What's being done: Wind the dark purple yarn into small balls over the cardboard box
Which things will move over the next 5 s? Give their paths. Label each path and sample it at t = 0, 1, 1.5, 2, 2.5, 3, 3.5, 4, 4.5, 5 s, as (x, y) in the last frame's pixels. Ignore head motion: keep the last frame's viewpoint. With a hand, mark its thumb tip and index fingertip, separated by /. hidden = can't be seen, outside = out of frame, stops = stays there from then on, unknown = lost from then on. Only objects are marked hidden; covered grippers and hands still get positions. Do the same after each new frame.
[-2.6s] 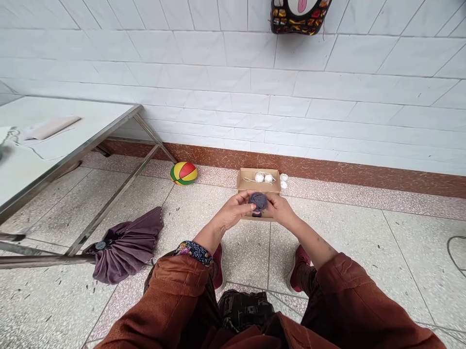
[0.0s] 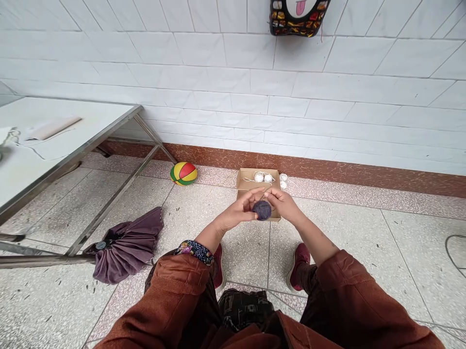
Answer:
dark purple yarn ball: (262, 209) (258, 201) (249, 195) (263, 215) (248, 196) (264, 212) (253, 196) (259, 208) (251, 192) (256, 207)
left hand: (260, 218)/(266, 191) (257, 207)/(262, 188) (249, 198)/(247, 192) (261, 223)/(266, 194) (252, 201)/(249, 191) (262, 219)/(268, 193) (253, 202)/(254, 192) (260, 217)/(263, 195) (250, 197)/(250, 190) (258, 214)/(257, 191)
right hand: (264, 193)/(264, 200) (264, 198)/(262, 203) (254, 215)/(255, 220) (258, 199)/(259, 203) (255, 214)/(255, 218) (261, 197)/(261, 201) (260, 204)/(258, 209) (264, 200)/(265, 204) (257, 206)/(258, 212) (265, 202)/(264, 207)

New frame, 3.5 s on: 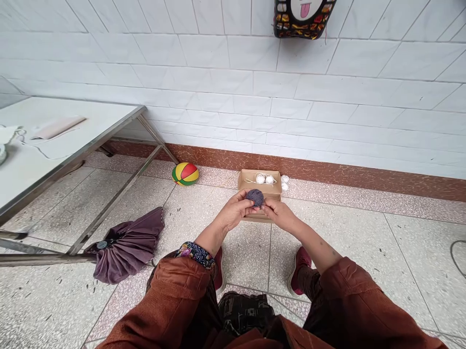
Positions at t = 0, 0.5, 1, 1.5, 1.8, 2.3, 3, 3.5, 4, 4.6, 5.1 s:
dark purple yarn ball: (255, 198) (261, 210) (253, 194) (258, 209) (265, 207) (255, 202) (249, 194) (271, 218) (253, 197) (266, 208) (253, 201)
left hand: (255, 204)/(256, 194) (262, 219)/(265, 197) (252, 199)/(252, 192) (260, 216)/(259, 193) (265, 215)/(270, 196) (258, 207)/(256, 198) (251, 197)/(250, 189) (269, 227)/(275, 195) (255, 200)/(255, 191) (266, 217)/(270, 194) (257, 207)/(256, 195)
right hand: (262, 206)/(261, 211) (266, 202)/(267, 206) (259, 208)/(260, 214) (268, 204)/(267, 209) (267, 200)/(267, 206) (260, 218)/(262, 224) (259, 220)/(261, 228) (272, 200)/(271, 206) (261, 219)/(263, 226) (271, 200)/(271, 206) (264, 213)/(262, 218)

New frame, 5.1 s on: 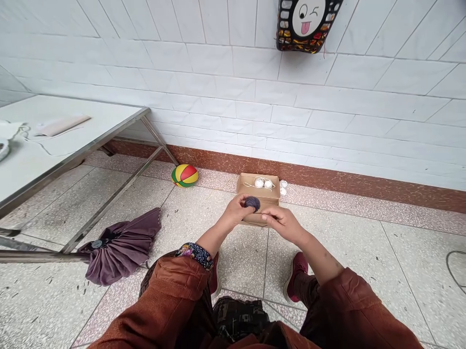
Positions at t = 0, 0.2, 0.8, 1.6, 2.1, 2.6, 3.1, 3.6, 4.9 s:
dark purple yarn ball: (252, 204) (264, 219) (251, 204) (252, 202) (265, 220) (250, 201) (266, 219) (255, 203) (256, 207)
left hand: (256, 210)/(254, 198) (264, 226)/(267, 197) (254, 208)/(253, 199) (251, 203)/(250, 199) (265, 226)/(268, 199) (250, 202)/(249, 197) (265, 223)/(265, 199) (254, 206)/(255, 199) (260, 215)/(256, 203)
right hand: (262, 216)/(260, 221) (269, 202)/(267, 206) (259, 218)/(259, 223) (267, 207)/(267, 212) (266, 204)/(264, 209) (263, 210)/(263, 215) (264, 206)/(263, 210) (266, 205)/(265, 210) (263, 216)/(261, 221)

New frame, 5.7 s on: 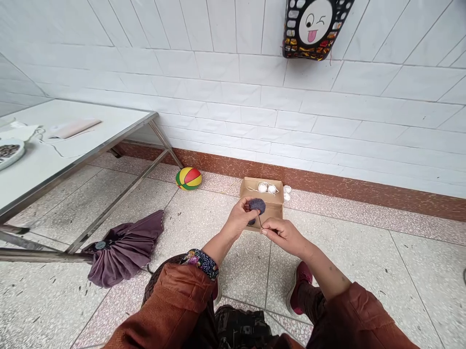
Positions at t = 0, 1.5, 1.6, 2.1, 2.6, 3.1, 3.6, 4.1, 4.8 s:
dark purple yarn ball: (257, 207) (266, 227) (264, 226) (272, 288) (247, 288) (266, 326) (244, 282) (259, 289) (267, 329)
left hand: (260, 212)/(258, 201) (268, 234)/(267, 223) (265, 232)/(263, 221) (270, 299)/(274, 257) (245, 298)/(248, 275) outside/(271, 292) (248, 296)/(241, 262) (255, 326)/(250, 283) outside/(264, 306)
right hand: (263, 230)/(264, 237) (276, 237)/(271, 240) (271, 245)/(267, 249) (277, 256)/(275, 259) (268, 303)/(262, 298) (273, 286)/(268, 286) (251, 336)/(249, 336) (266, 265)/(263, 271) (273, 289)/(272, 293)

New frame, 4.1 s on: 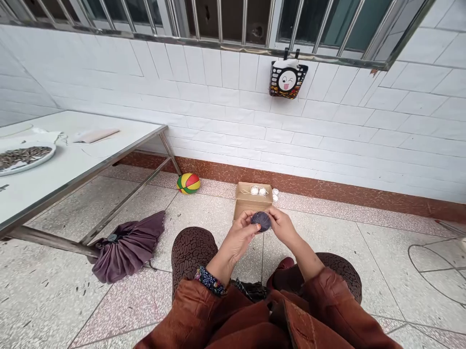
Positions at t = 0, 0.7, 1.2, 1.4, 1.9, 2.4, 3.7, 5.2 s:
dark purple yarn ball: (261, 221) (266, 232) (259, 222) (267, 230) (261, 222) (262, 231) (257, 227) (267, 242)
left hand: (261, 226)/(256, 215) (267, 238)/(264, 224) (262, 226)/(256, 216) (269, 236)/(267, 223) (261, 225)/(258, 216) (266, 239)/(261, 225) (260, 233)/(256, 218) (268, 254)/(267, 219)
right hand: (263, 213)/(262, 219) (269, 211)/(268, 217) (265, 236)/(264, 243) (272, 223)/(270, 229) (267, 234)/(266, 239) (266, 228)/(263, 233) (260, 244)/(259, 251) (267, 217)/(265, 222)

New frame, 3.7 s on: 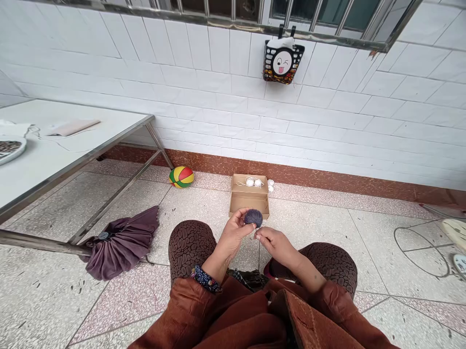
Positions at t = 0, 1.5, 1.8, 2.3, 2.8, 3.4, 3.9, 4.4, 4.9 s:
dark purple yarn ball: (253, 219) (264, 234) (255, 223) (262, 232) (254, 224) (264, 233) (253, 228) (257, 227) (252, 227)
left hand: (256, 225)/(252, 210) (265, 246)/(263, 211) (259, 230)/(257, 214) (266, 243)/(262, 214) (257, 230)/(255, 219) (264, 243)/(266, 218) (257, 235)/(253, 222) (258, 235)/(259, 219) (254, 233)/(254, 219)
right hand: (257, 236)/(255, 242) (263, 209)/(262, 214) (261, 228)/(261, 234) (264, 229)/(261, 233) (265, 233)/(265, 239) (266, 220)/(265, 227) (260, 239)/(260, 244) (264, 228)/(263, 233) (261, 238)/(261, 242)

